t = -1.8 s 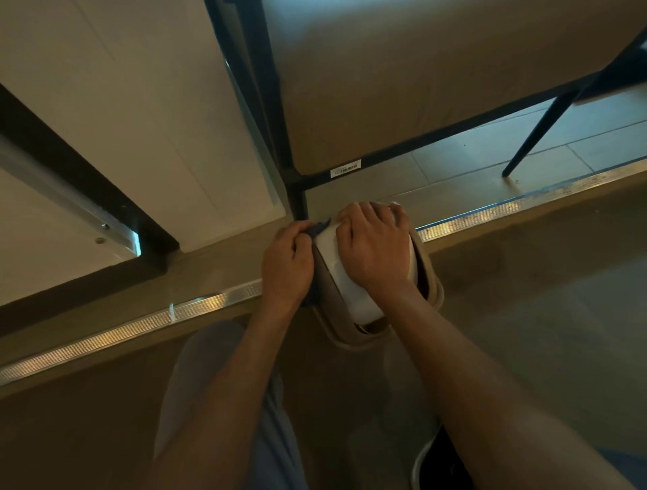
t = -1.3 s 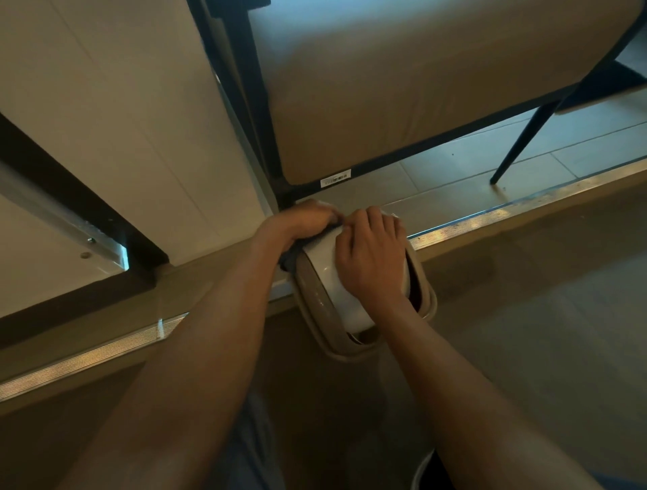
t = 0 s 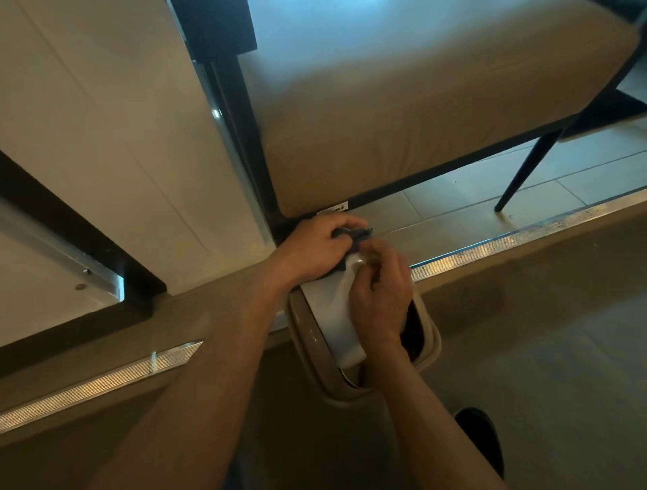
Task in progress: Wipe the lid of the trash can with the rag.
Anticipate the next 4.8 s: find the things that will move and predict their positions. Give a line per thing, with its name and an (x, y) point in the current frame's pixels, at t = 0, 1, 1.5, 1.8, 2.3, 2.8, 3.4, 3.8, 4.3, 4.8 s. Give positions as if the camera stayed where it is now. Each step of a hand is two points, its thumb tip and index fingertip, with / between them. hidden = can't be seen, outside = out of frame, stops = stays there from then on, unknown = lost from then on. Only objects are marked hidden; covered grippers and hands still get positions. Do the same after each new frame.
blue rag: (349, 238) (347, 259) (342, 258) (351, 262) (340, 267) (351, 274) (387, 269) (383, 266) (406, 307) (390, 278)
left hand: (347, 239)/(367, 225) (319, 270)/(328, 238) (315, 265)/(309, 248) (315, 267)/(311, 249) (309, 271)/(322, 274) (311, 272)/(319, 273) (310, 269)/(318, 264) (312, 271)/(318, 266) (311, 270)/(320, 265) (308, 268)/(315, 263)
right hand: (368, 260)/(363, 246) (334, 242)/(350, 231) (342, 235)/(354, 229) (345, 233)/(358, 236) (324, 246)/(343, 250) (351, 258)/(360, 246) (392, 255)/(402, 250) (388, 241)/(391, 257) (422, 297)/(429, 286) (400, 260)/(402, 264)

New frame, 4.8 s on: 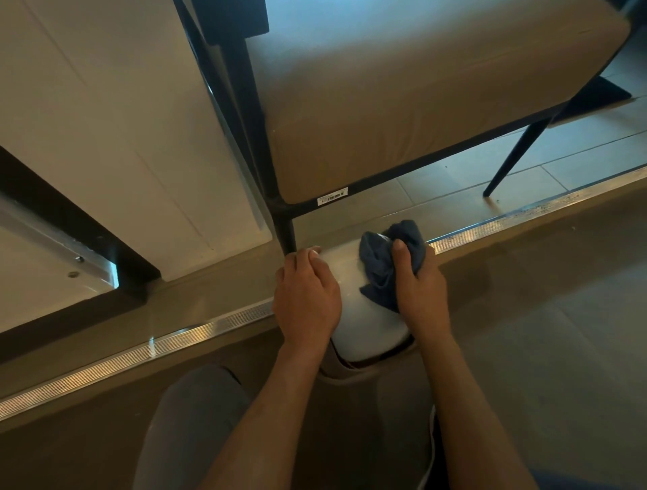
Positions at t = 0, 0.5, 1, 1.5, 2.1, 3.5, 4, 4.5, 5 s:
blue rag: (389, 263) (390, 258) (405, 297) (404, 294) (408, 310) (416, 309) (415, 309) (429, 301) (428, 290)
right hand: (400, 245)/(400, 249) (402, 232)/(398, 239) (424, 278)/(423, 280) (420, 275)/(421, 279) (428, 298)/(425, 297) (428, 275)/(416, 280) (432, 286)/(419, 285) (437, 271)/(417, 282) (406, 257)/(401, 244)

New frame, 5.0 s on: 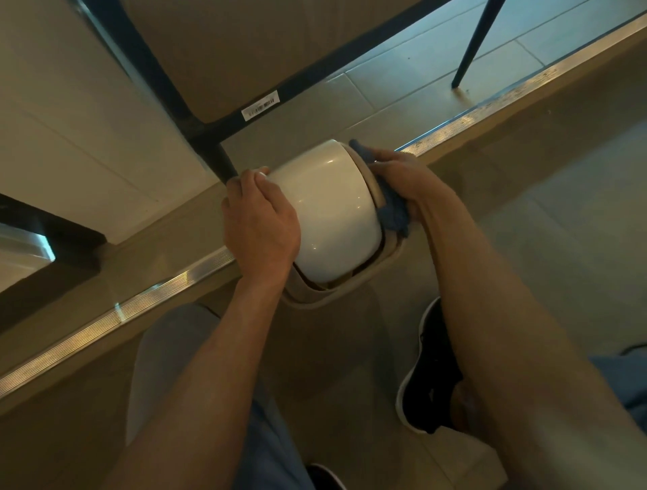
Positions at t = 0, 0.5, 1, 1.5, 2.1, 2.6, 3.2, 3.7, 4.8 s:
blue rag: (390, 202) (389, 248) (395, 264) (362, 290) (346, 304) (321, 319) (371, 275) (234, 263) (253, 247)
left hand: (258, 178)/(261, 173) (254, 177)/(260, 171) (256, 178)/(261, 172) (257, 178)/(261, 171) (256, 178)/(261, 173) (257, 179)/(261, 174) (265, 175)/(264, 168) (179, 238)/(216, 215) (248, 252)/(241, 236)
right hand: (362, 168)/(356, 154) (400, 219)/(399, 205) (397, 257)/(412, 249) (368, 265)/(388, 270) (351, 275)/(370, 281) (334, 288)/(352, 291) (365, 252)/(395, 243) (205, 240)/(194, 210) (258, 174)/(271, 179)

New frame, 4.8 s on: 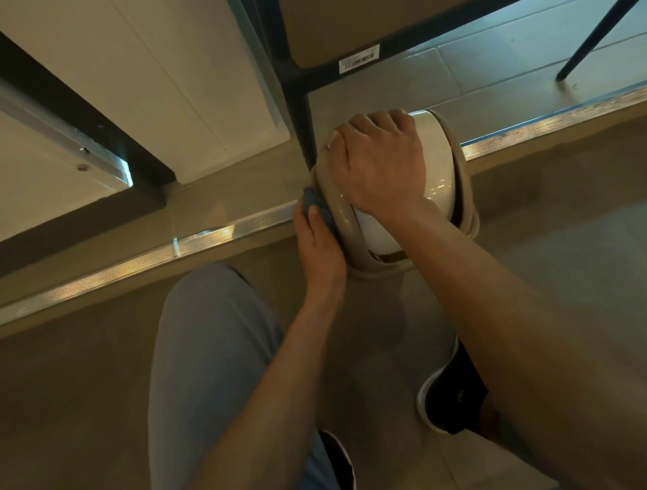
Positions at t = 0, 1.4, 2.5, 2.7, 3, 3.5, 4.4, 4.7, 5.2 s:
blue rag: (315, 207) (316, 206) (319, 210) (352, 260) (358, 262) (311, 176) (310, 186) (309, 172) (328, 235)
left hand: (312, 210)/(305, 194) (324, 141)/(329, 157) (319, 213)/(315, 203) (353, 256)/(323, 243) (381, 268)/(336, 255) (305, 179)/(314, 171) (312, 189)/(308, 175) (307, 169)/(311, 161) (331, 235)/(317, 218)

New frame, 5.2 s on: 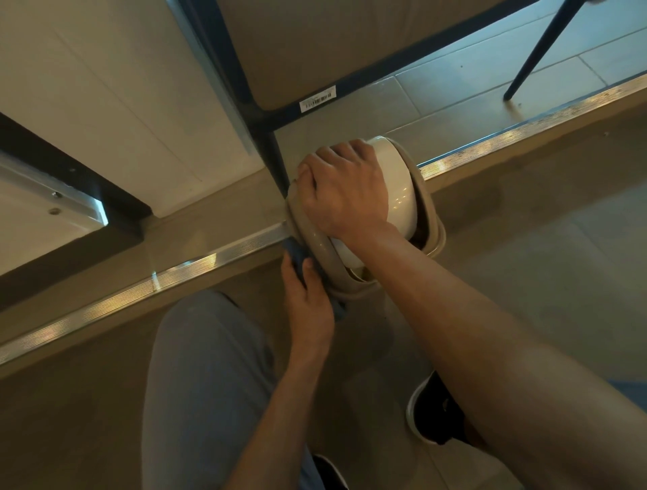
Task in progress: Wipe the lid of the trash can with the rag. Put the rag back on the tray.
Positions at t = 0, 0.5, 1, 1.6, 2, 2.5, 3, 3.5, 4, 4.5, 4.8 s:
blue rag: (303, 261) (291, 238) (325, 196) (336, 205) (340, 200) (398, 81) hidden hidden hidden hidden hidden
left hand: (306, 261)/(292, 244) (304, 234)/(286, 211) (327, 126)/(304, 94) (356, 172)/(340, 126) (353, 164)/(327, 166) (414, 35)/(376, 70) unknown
right hand: (309, 163)/(313, 175) (316, 158)/(310, 167) (387, 102)/(355, 114) (364, 168)/(357, 162) (366, 156)/(359, 151) (428, 24)/(411, 19) unknown

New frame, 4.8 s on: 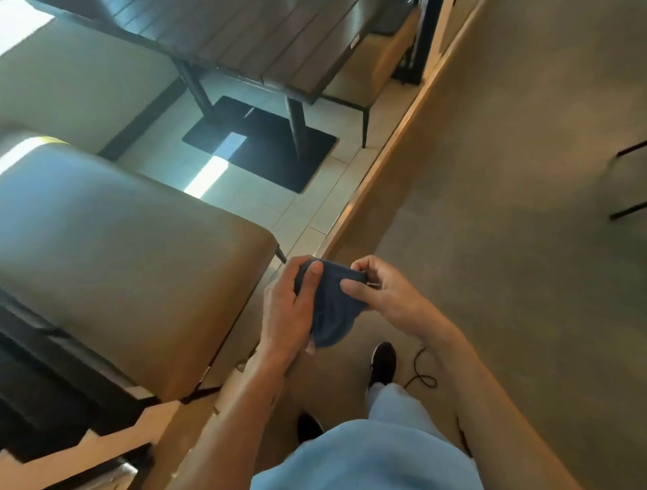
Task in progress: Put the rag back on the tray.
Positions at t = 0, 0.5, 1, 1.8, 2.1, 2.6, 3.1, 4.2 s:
blue rag: (332, 300) (415, 205) (447, 88) outside outside outside outside outside
left hand: (315, 264)/(319, 257) (401, 170)/(404, 172) (436, 59)/(442, 61) outside outside outside outside outside
right hand: (338, 282)/(347, 275) (420, 192)/(425, 190) (456, 79)/(453, 78) outside outside outside outside outside

